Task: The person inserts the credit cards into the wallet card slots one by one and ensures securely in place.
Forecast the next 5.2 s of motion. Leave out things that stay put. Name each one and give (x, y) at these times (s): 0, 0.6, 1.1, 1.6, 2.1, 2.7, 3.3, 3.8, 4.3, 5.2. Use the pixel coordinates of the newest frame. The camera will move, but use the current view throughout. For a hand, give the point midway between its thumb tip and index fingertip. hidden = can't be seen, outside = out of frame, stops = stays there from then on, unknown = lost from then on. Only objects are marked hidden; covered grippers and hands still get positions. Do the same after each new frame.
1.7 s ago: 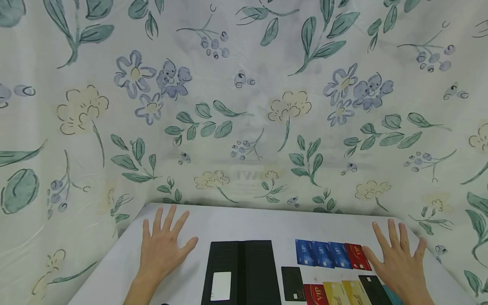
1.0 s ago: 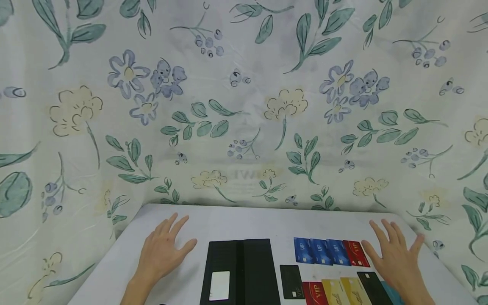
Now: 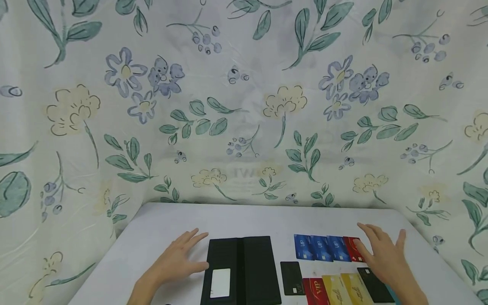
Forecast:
left hand: (197, 246) (204, 261) stops
right hand: (342, 232) (323, 240) (303, 253) (290, 259) (278, 269) (277, 274) (278, 274) (280, 277) (281, 273) (283, 261)

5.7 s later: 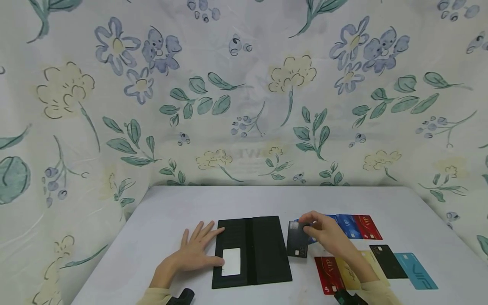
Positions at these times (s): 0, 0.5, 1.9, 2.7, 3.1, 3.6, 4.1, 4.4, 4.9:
black credit card: (298, 239) (268, 215) (234, 215) (232, 215) (232, 214) (232, 216) (230, 221) stops
right hand: (289, 224) (261, 201) (225, 200) (222, 200) (223, 200) (222, 205) (221, 214) (223, 218) (223, 220)

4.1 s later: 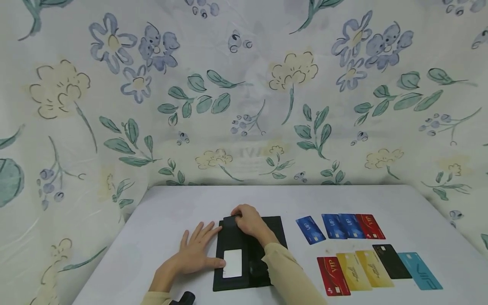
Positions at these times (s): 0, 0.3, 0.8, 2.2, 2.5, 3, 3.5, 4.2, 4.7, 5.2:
right hand: (222, 215) (223, 219) (224, 221) (268, 229) (301, 231) (347, 239) (364, 243) (370, 252) stops

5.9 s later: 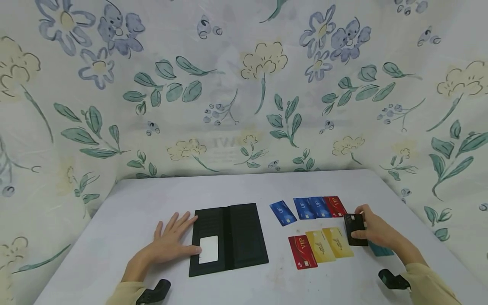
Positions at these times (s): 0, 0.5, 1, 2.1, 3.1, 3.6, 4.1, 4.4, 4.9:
black credit card: (356, 230) (355, 224) (331, 211) (248, 205) (223, 206) (216, 210) stops
open black wallet: (228, 238) (228, 238) (228, 238) (235, 246) stops
right hand: (338, 221) (339, 212) (320, 198) (239, 194) (217, 194) (210, 199) (211, 202) stops

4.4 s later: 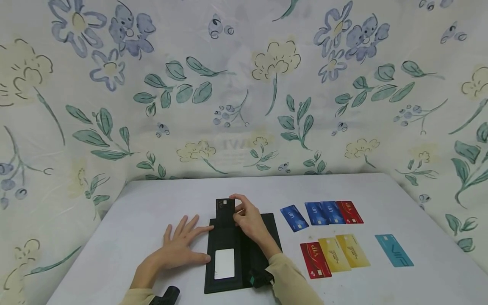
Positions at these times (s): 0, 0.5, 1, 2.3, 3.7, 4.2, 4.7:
black credit card: (226, 213) (226, 214) (226, 215) (225, 216) (224, 222) (223, 228) (224, 227)
right hand: (221, 205) (221, 206) (221, 207) (221, 209) (218, 216) (217, 228) (218, 217)

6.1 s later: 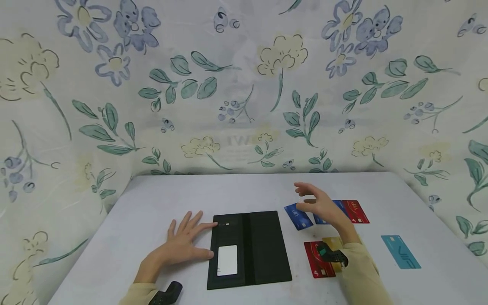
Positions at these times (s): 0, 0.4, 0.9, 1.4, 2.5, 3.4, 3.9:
right hand: (282, 194) (282, 203) (279, 212) (279, 212) (279, 213) (283, 201) (284, 196)

